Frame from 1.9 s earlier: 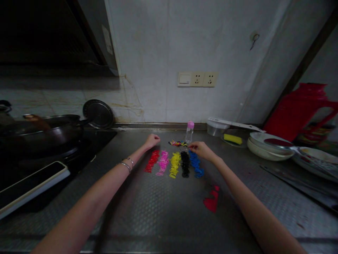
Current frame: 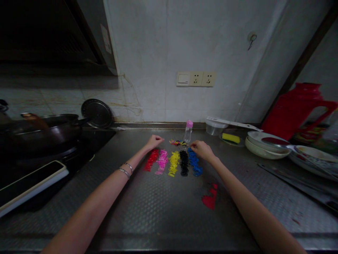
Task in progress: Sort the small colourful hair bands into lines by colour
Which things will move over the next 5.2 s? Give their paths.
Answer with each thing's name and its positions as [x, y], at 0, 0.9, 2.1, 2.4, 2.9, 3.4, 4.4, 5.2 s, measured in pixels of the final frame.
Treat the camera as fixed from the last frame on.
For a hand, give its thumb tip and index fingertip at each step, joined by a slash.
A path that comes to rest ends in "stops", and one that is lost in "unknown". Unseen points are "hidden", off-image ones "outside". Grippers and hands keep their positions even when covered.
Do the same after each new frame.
left hand: [165, 140]/[165, 142] [159, 138]/[158, 142] [163, 142]/[164, 142] [174, 143]/[171, 143] [174, 142]/[171, 143] [174, 147]/[174, 148] [155, 140]/[154, 142] [156, 142]/[156, 143]
right hand: [192, 147]/[190, 147] [187, 145]/[187, 145] [191, 149]/[189, 149] [191, 150]/[190, 149] [192, 150]/[191, 150] [192, 150]/[192, 151] [191, 150]/[190, 149] [183, 145]/[182, 144]

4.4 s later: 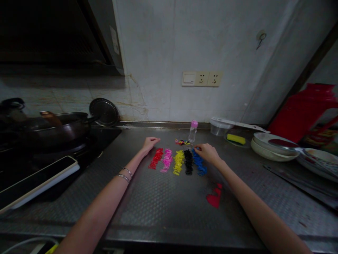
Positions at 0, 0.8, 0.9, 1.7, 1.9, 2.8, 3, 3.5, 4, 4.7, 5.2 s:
small yellow hair band: hidden [185, 143] [185, 143] [181, 148] [181, 149] hidden hidden hidden hidden hidden hidden
small pink hair band: hidden hidden hidden hidden hidden [177, 142] [178, 142] [178, 142] [177, 142] [167, 148] hidden
left hand: [160, 139]/[159, 141] [160, 141]/[160, 142] [161, 141]/[161, 142] [160, 141]/[161, 143] [160, 141]/[161, 143] [179, 141]/[174, 144] [179, 141]/[175, 143] [178, 141]/[177, 142] [178, 141]/[176, 143] [165, 148]/[166, 148] [160, 142]/[161, 143]
right hand: [196, 150]/[195, 148] [187, 144]/[186, 144] [187, 144]/[186, 144] [182, 148]/[181, 150] [182, 149]/[181, 151] [193, 149]/[191, 150] stops

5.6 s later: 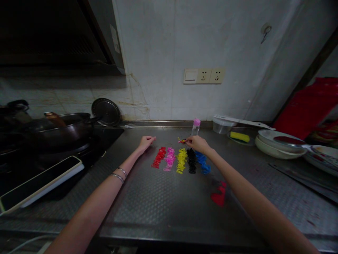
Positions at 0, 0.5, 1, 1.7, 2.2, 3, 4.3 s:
small pink hair band: hidden [178, 142] [172, 145] hidden hidden hidden hidden
small red hair band: hidden hidden hidden [179, 142] [179, 142] [161, 143] hidden
left hand: [156, 137]/[156, 141] [156, 138]/[156, 142] [156, 139]/[156, 142] [157, 139]/[157, 141] [178, 143]/[179, 142] [161, 142]/[162, 143] [159, 142]/[160, 143]
right hand: [187, 143]/[186, 143] [180, 142]/[179, 143] [174, 144]/[172, 145] [195, 146]/[193, 146] [204, 149]/[201, 150] [200, 147]/[196, 146] [181, 137]/[179, 138]

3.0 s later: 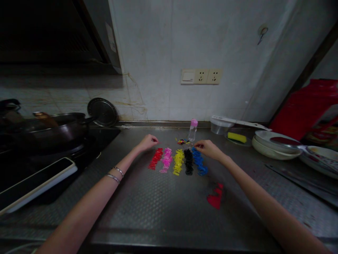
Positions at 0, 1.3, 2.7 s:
right hand: [197, 148]/[193, 147] [178, 138]/[176, 139] [166, 142]/[164, 142]

